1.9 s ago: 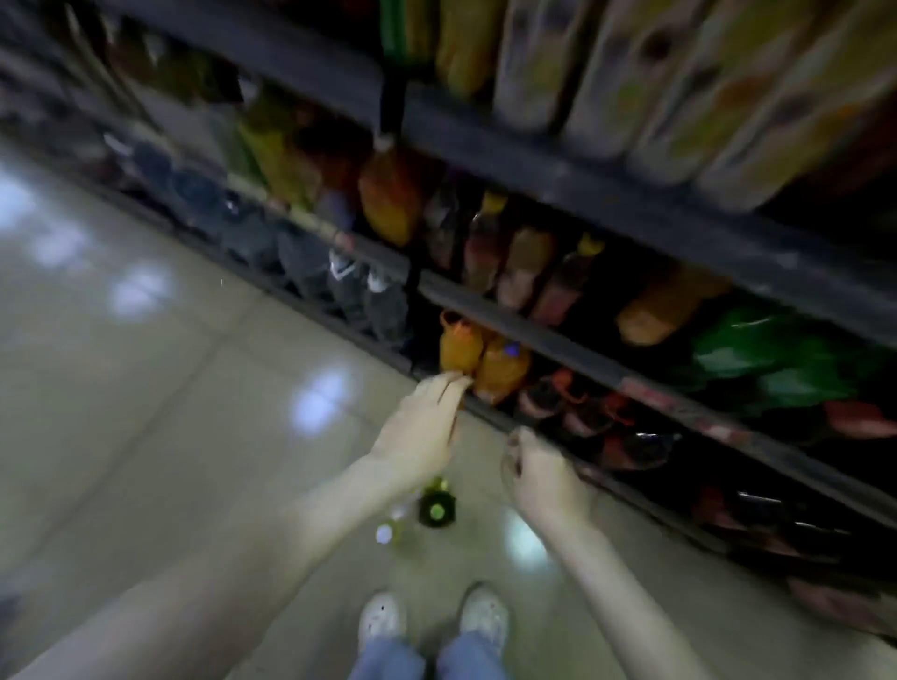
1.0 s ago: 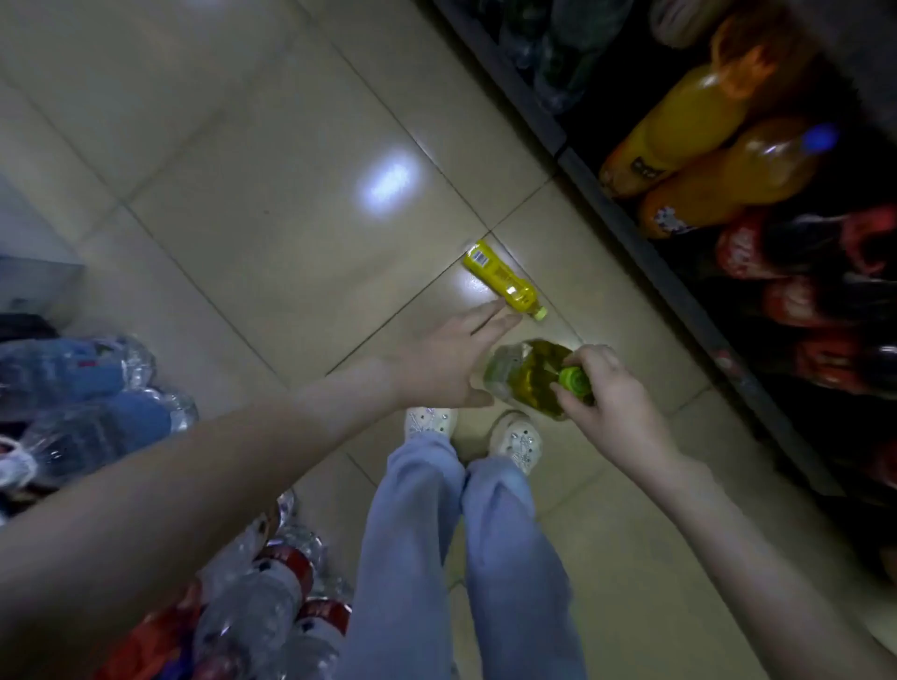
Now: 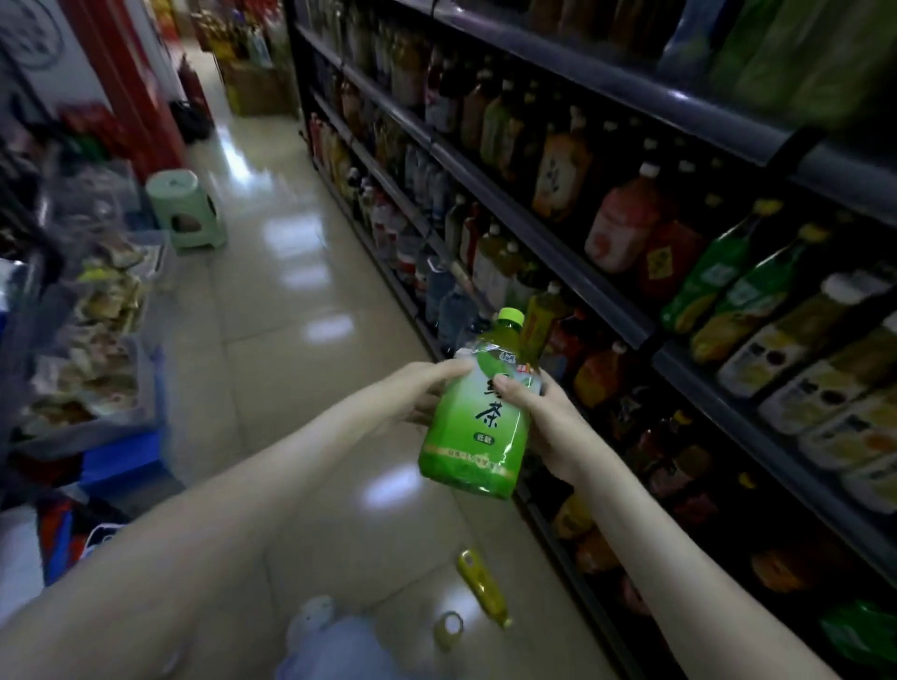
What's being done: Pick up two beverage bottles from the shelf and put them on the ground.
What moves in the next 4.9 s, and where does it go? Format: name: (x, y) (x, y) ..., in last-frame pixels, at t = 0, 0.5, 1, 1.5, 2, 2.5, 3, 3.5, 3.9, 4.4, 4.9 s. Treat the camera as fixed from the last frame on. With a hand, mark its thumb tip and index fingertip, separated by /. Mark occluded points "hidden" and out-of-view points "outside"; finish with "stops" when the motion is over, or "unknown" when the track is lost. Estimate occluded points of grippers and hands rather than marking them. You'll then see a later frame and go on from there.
large green tea bottle with lime cap: (482, 412) (353, 194) (358, 153) (395, 120) (422, 86) (433, 84) (444, 90) (447, 81) (447, 88) (457, 102) (470, 111)
amber tea bottle with orange-brown label: (476, 112) (476, 112) (476, 112) (476, 112) (476, 112) (478, 113) (464, 114) (448, 102) (425, 75) (419, 74) (410, 79)
left hand: (482, 371)/(476, 389) (357, 175)/(375, 187) (364, 141)/(379, 150) (402, 120)/(414, 114) (437, 102)/(453, 86) (472, 103)/(491, 76) (447, 111)/(465, 87) (436, 79)/(447, 69) (416, 43)/(426, 33) (413, 39)/(423, 31) (407, 44)/(418, 36)
right hand: (492, 385)/(493, 370) (365, 173)/(395, 178) (399, 112)/(396, 125) (424, 85)/(434, 100) (450, 73)/(453, 81) (461, 72)/(461, 77) (469, 74)/(472, 81) (467, 68)/(471, 71) (459, 70)/(466, 80) (453, 104)/(470, 77) (471, 113)/(485, 83)

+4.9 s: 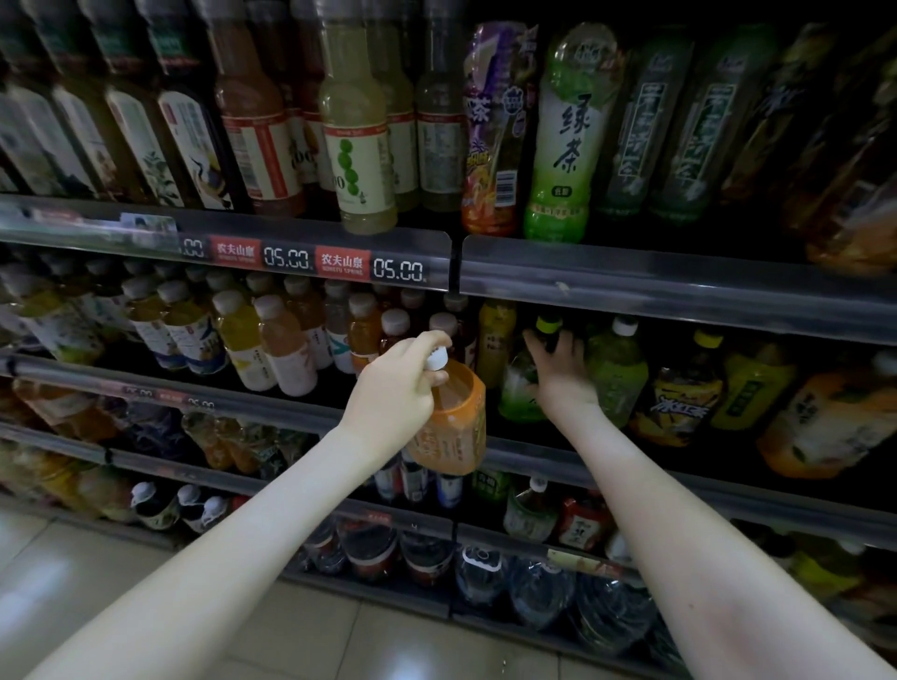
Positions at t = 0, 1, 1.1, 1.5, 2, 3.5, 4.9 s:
amber tea bottle with orange-brown label: (447, 415) (563, 478) (629, 497) outside outside outside (838, 419)
peach tea bottle with bright orange label: (830, 423) (830, 423) (830, 423) (830, 423) (830, 423) outside (791, 492)
left hand: (431, 368)/(445, 340) (590, 415)/(593, 371) (668, 430)/(671, 387) outside outside outside (798, 502)/(730, 427)
right hand: (542, 381)/(531, 325) (560, 497)/(570, 396) (618, 504)/(630, 419) outside outside outside (807, 422)/outside

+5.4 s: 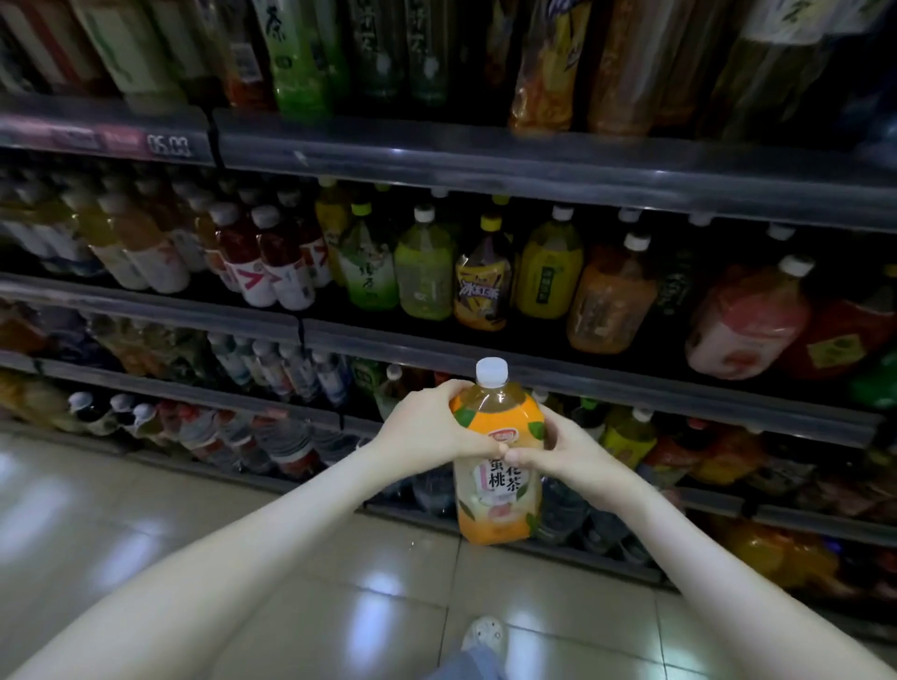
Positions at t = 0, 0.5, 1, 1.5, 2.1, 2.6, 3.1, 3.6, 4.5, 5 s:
peach tea bottle with bright orange label: (496, 460) (470, 551) (420, 524) (410, 546) (413, 602) stops
tea bottle with dark green label and white cap: (392, 393) (392, 393) (392, 393) (392, 393) (392, 393) (392, 393) (392, 393) (354, 417) (335, 608) (347, 600)
left hand: (506, 449)/(480, 386) (478, 587)/(460, 490) (416, 536)/(418, 455) (386, 548)/(386, 513) (378, 556)/(378, 536) (375, 398)/(363, 374) (393, 407)/(384, 375) (375, 443)/(363, 406) (340, 646)/(335, 615) (367, 615)/(360, 583)
right hand: (497, 458)/(496, 413) (481, 567)/(484, 490) (422, 459)/(443, 462) (399, 539)/(406, 534) (400, 574)/(417, 550) (398, 399)/(417, 376) (387, 395)/(400, 362) (364, 413)/(371, 410) (344, 629)/(354, 613) (407, 597)/(411, 585)

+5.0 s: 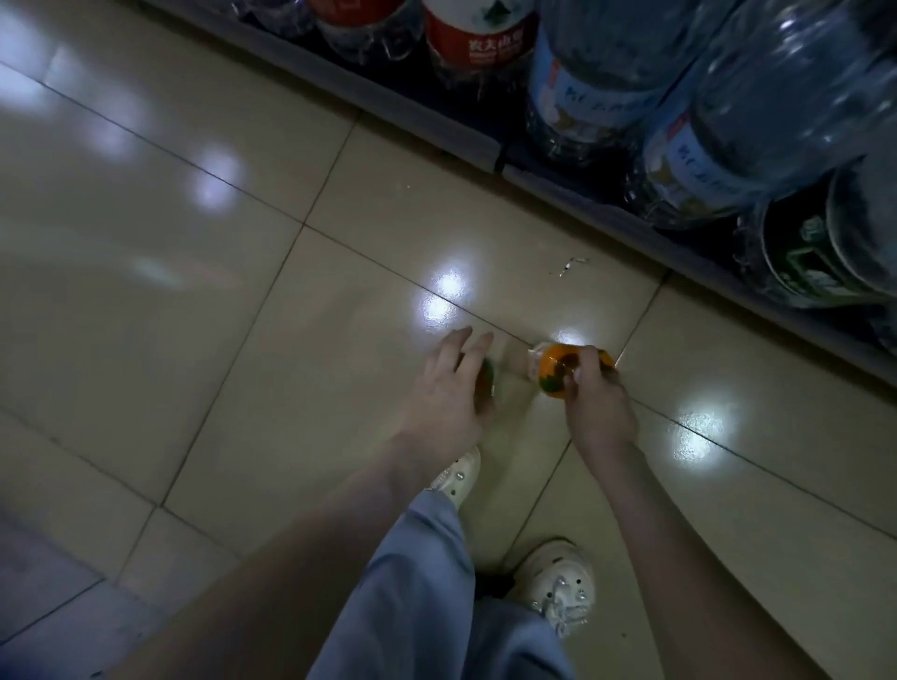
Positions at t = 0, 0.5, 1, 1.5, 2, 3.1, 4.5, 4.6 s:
peach tea bottle with bright orange label: (566, 370) (677, 399) hidden hidden hidden hidden hidden hidden
tea bottle with dark green label and white cap: (482, 381) (482, 381) (482, 381) (482, 381) (482, 381) (435, 420) hidden hidden
left hand: (493, 394)/(485, 328) (762, 554)/(803, 250) unknown
right hand: (572, 374)/(580, 352) (819, 442)/outside unknown

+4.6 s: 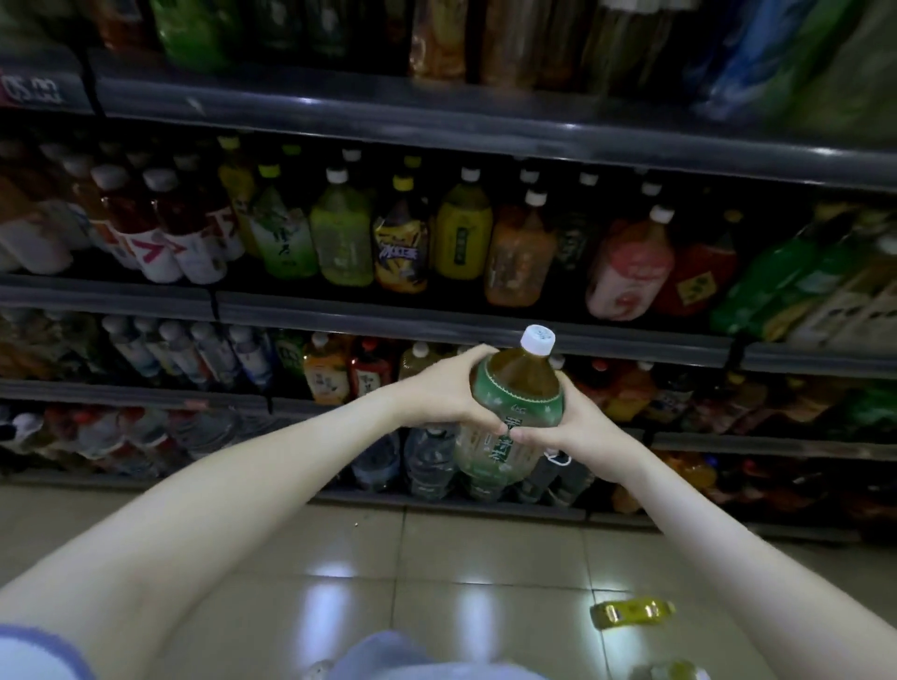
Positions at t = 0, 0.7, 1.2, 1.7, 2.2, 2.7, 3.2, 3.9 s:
tea bottle with dark green label and white cap: (510, 416) (592, 305) (584, 268) (575, 271) stops
left hand: (507, 433)/(507, 362) (591, 335)/(587, 267) (527, 267)/(531, 230) (529, 264)/(547, 222) (522, 269)/(544, 222) (617, 389)/(629, 361) (721, 534)/(721, 517) (627, 621)/(641, 602)
right hand: (506, 440)/(521, 376) (596, 280)/(618, 278) (595, 247)/(611, 244) (585, 230)/(601, 217) (598, 275)/(574, 218) (645, 385)/(645, 347) (802, 621)/(806, 600) (681, 675)/(691, 660)

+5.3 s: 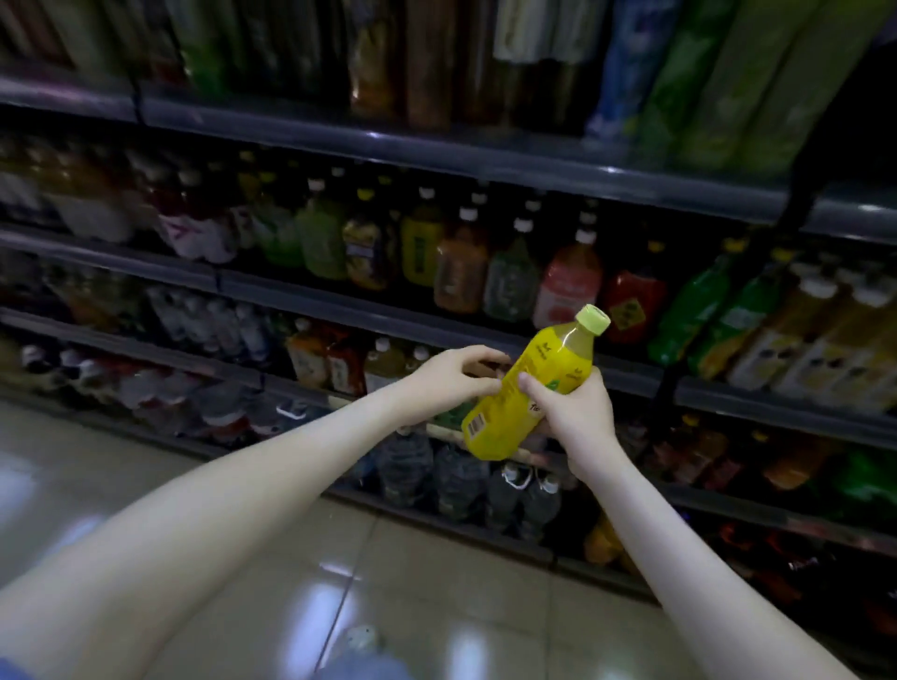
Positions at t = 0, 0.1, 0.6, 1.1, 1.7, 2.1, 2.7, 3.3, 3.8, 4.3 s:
slim yellow drink bottle: (533, 386) (504, 349) (357, 240) (245, 213) (208, 201) (216, 192) (228, 226) hidden hidden hidden
left hand: (502, 383)/(510, 359) (453, 347)/(458, 323) (346, 281)/(345, 237) (246, 248)/(242, 211) (199, 220)/(177, 177) (211, 223)/(200, 192) (406, 396)/(427, 380) (618, 581)/(636, 575) (611, 672)/(623, 660) outside/(635, 677)
right hand: (513, 369)/(546, 366) (489, 339)/(526, 338) (342, 246)/(378, 238) (225, 230)/(255, 208) (209, 212)/(243, 217) (219, 212)/(252, 220) (426, 407)/(442, 406) (659, 668)/(674, 665) outside outside

